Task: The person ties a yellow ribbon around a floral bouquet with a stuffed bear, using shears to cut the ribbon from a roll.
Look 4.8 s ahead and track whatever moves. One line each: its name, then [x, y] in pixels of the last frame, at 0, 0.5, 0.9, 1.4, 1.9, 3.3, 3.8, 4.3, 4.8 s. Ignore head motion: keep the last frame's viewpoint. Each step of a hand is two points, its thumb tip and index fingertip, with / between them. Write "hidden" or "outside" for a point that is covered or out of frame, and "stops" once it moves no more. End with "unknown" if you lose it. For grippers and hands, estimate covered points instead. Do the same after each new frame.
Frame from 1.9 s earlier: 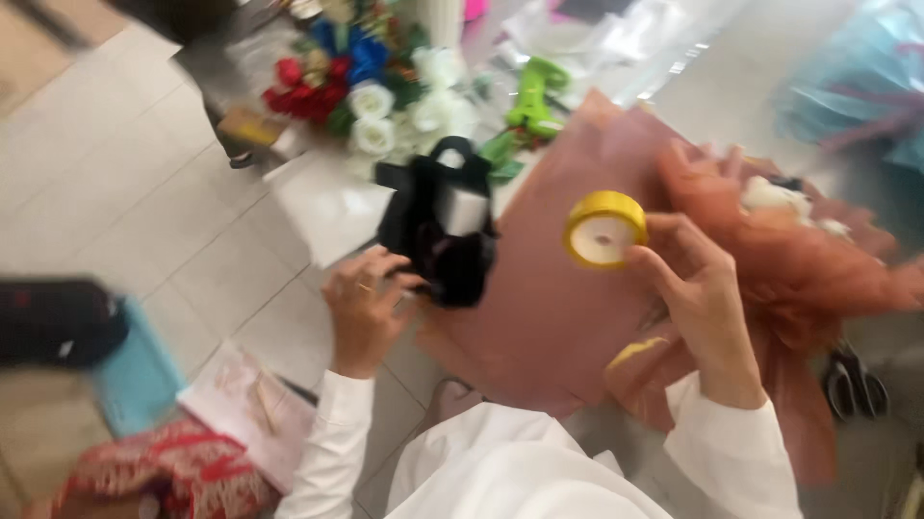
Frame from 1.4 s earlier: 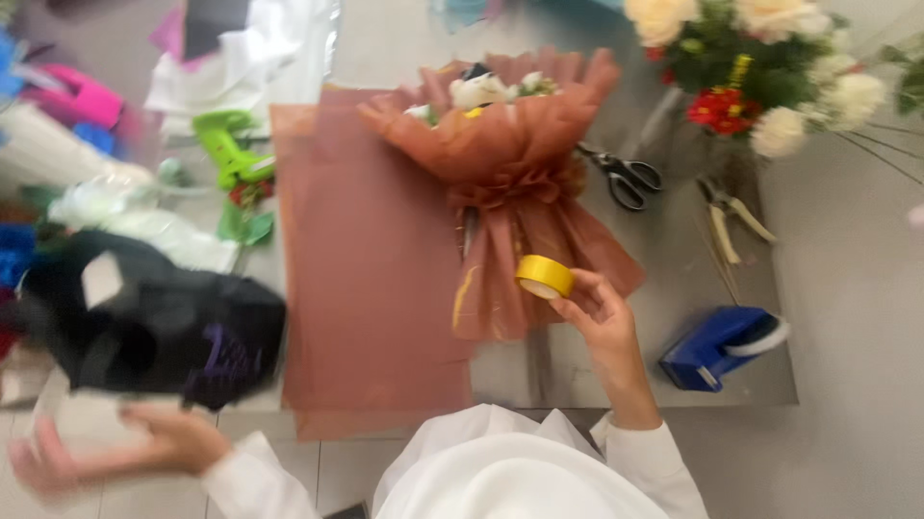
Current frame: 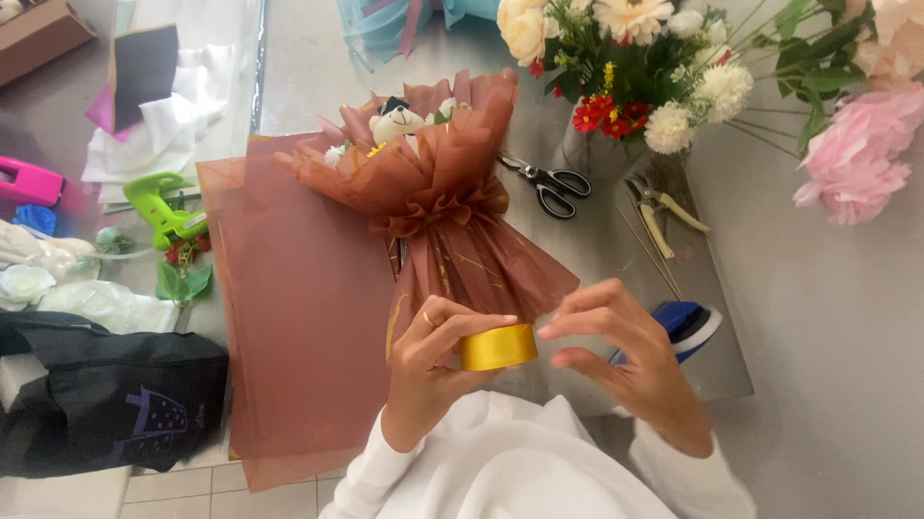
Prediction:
yellow ribbon roll: [498, 346] [506, 375] [505, 384] [504, 387] [508, 390] [517, 388] [524, 393] [562, 346] [607, 262]
left hand: [510, 353]/[505, 319] [530, 381]/[518, 355] [530, 396]/[522, 363] [530, 397]/[521, 365] [530, 410]/[527, 372] [534, 415]/[536, 371] [526, 364]/[549, 359] [555, 343]/[570, 360] [602, 259]/[630, 272]
right hand: [557, 360]/[544, 336] [538, 380]/[519, 368] [537, 390]/[527, 375] [533, 393]/[527, 383] [533, 398]/[537, 393] [553, 384]/[548, 380] [558, 366]/[559, 348] [684, 262]/[728, 236] [713, 238]/[756, 209]

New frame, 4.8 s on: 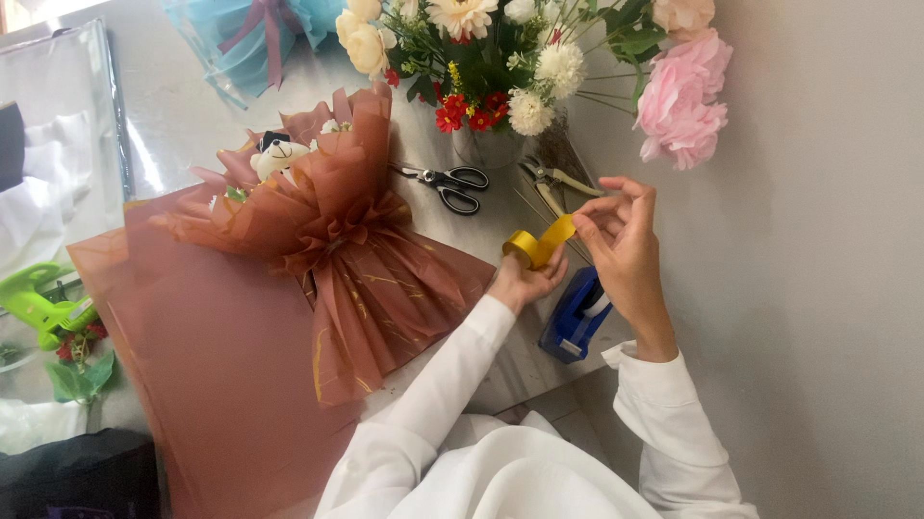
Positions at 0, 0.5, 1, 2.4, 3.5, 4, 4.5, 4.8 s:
yellow ribbon roll: [521, 249] [512, 249] [460, 186] stops
yellow ribbon strip: hidden hidden hidden [518, 236] [465, 329] [503, 353] [443, 230] [433, 242]
brown-wrapped bouquet with stuffed bear: [339, 242] [339, 242] [339, 242] [339, 242] [339, 242] [331, 253] [298, 308] [345, 337]
black-handled scissors: [446, 182] [446, 182] [448, 186] [554, 289] [515, 246] [517, 238] stops
left hand: [515, 248]/[544, 253] [516, 289]/[526, 286] [455, 252]/[482, 257] [526, 238]/[525, 253] [511, 428]/[527, 428] [517, 409]/[530, 403] [366, 378]/[376, 361] [323, 374]/[301, 354]
right hand: [579, 216]/[608, 180] [494, 236]/[478, 217] [458, 205]/[469, 193] [541, 330]/[566, 318] [493, 210]/[503, 208] [347, 261]/[345, 268] [339, 340]/[320, 290] [363, 345]/[382, 320]

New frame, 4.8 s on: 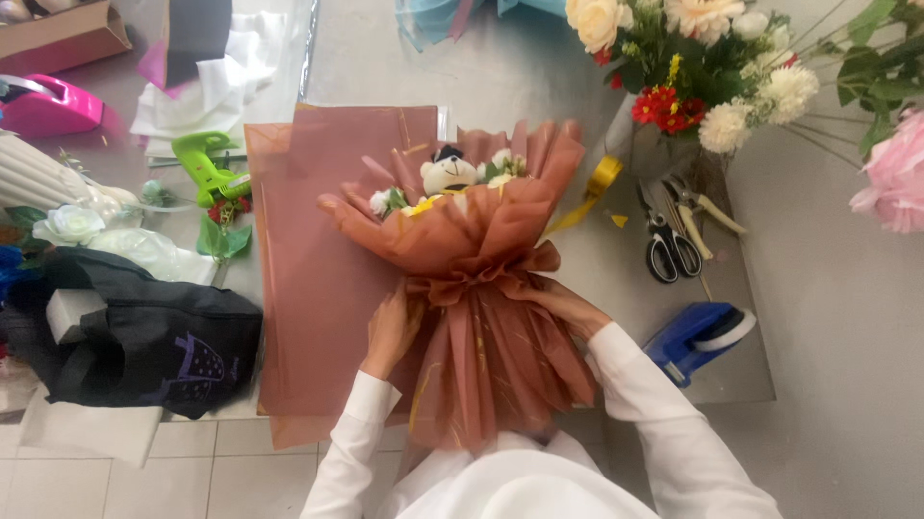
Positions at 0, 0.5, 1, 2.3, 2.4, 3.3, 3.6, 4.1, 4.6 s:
yellow ribbon strip: [567, 219] [549, 224] [560, 249] [415, 295] [418, 295] [503, 285] [528, 270] [450, 275] [483, 277]
left hand: [427, 303]/[411, 279] [415, 308]/[372, 292] [405, 303]/[375, 276] [374, 294]/[349, 281] [384, 296]/[362, 284] [542, 300]/[508, 256] [511, 281]/[514, 279] [424, 245]/[433, 228] [459, 200]/[449, 190]
right hand: [495, 286]/[500, 274] [494, 293]/[503, 276] [559, 254]/[559, 244] [638, 241]/[638, 234] [621, 254]/[622, 246] [525, 281]/[530, 269] [542, 279]/[543, 265] [685, 261]/[654, 225] [718, 213]/[712, 187]

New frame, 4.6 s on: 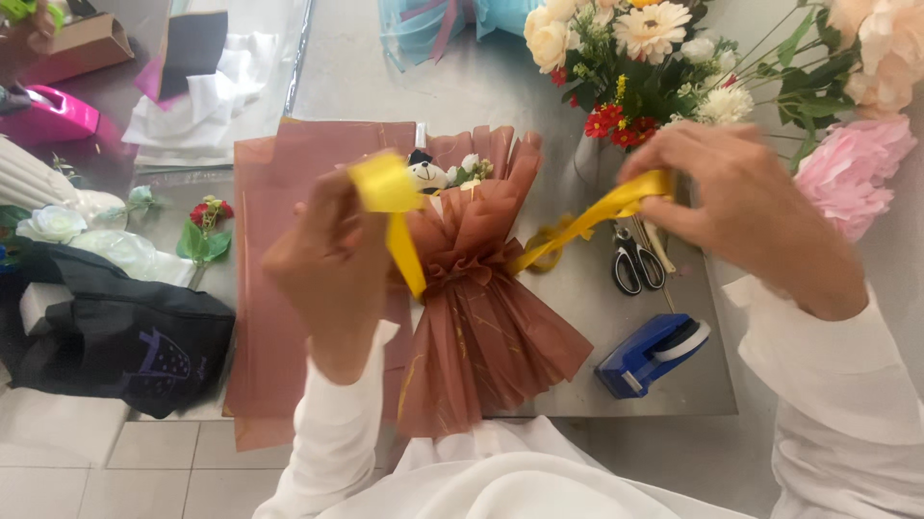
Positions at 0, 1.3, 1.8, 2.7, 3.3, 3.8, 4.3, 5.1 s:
yellow ribbon strip: [407, 259] [515, 186] [505, 207] [485, 262] [477, 299] [463, 310] [453, 306] [468, 292]
left hand: [378, 185]/[364, 174] [523, 142]/[539, 157] [496, 187]/[509, 177] [405, 376]/[426, 360] [340, 431]/[353, 396] [453, 318]/[432, 310] [413, 322]/[410, 325] [391, 311]/[405, 310]
right hand: [632, 206]/[626, 182] [641, 42]/[662, 47] [520, 324]/[532, 290] [582, 173]/[576, 183] [626, 239]/[631, 219] [464, 305]/[467, 296] [473, 284]/[478, 287] [537, 254]/[540, 249]

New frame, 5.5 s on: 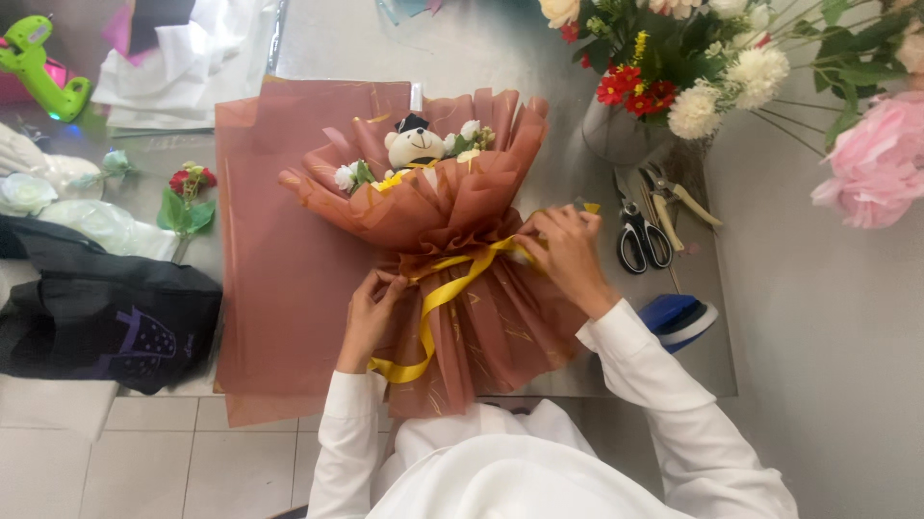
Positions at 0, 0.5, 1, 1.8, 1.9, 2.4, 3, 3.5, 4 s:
yellow ribbon strip: [465, 268] [468, 267] [483, 273] [450, 293] [448, 292] [444, 277] [437, 271] [447, 267] [450, 263]
left hand: [407, 277]/[404, 282] [392, 276]/[386, 285] [447, 331]/[453, 336] [436, 278]/[426, 276] [431, 272]/[421, 275] [410, 281]/[399, 284] [390, 272]/[389, 276] [394, 264]/[395, 266] [398, 261]/[400, 264]
right hand: [515, 238]/[524, 235] [531, 230]/[538, 224] [530, 342]/[520, 341] [451, 278]/[450, 267] [451, 263]/[454, 263] [461, 242]/[466, 255] [466, 255]/[460, 244] [493, 242]/[508, 246] [489, 240]/[487, 245]

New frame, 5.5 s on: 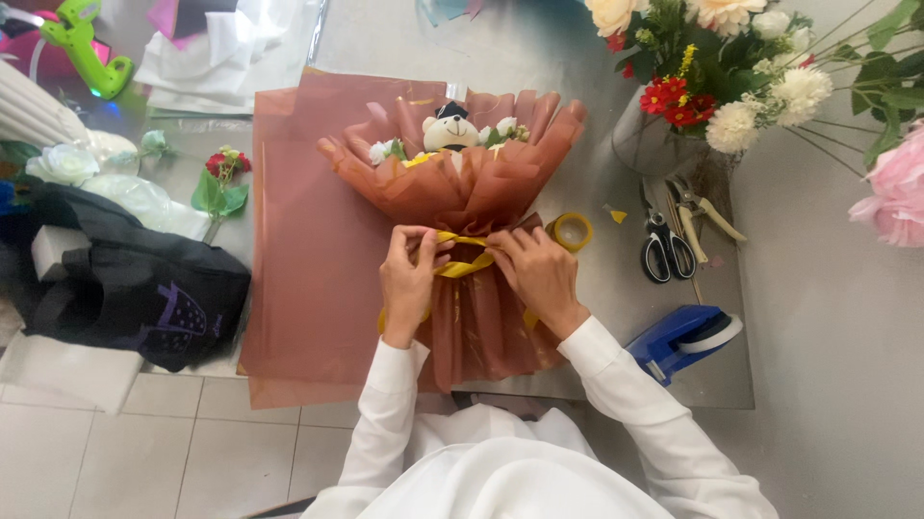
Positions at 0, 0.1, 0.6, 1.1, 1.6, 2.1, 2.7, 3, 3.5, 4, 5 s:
yellow ribbon strip: [462, 254] [463, 251] [454, 249] [451, 257] [449, 252] [442, 251] [443, 240] [441, 236] [445, 237] [443, 228] [449, 244]
left hand: [432, 232]/[432, 234] [431, 234]/[429, 238] [405, 243]/[401, 248] [444, 254]/[425, 245] [437, 246]/[424, 232] [426, 239]/[417, 232] [413, 238]/[404, 237] [406, 230]/[400, 230] [418, 231]/[420, 234] [417, 228]/[411, 222] [445, 209]/[454, 223]
right hand: [490, 249]/[496, 244] [494, 241]/[505, 252] [501, 240]/[509, 243] [449, 231]/[445, 224] [469, 245]/[474, 238] [472, 252]/[468, 250] [502, 235]/[470, 230] [497, 229]/[468, 232] [489, 227]/[462, 230] [495, 223]/[456, 210] [453, 218]/[450, 207]

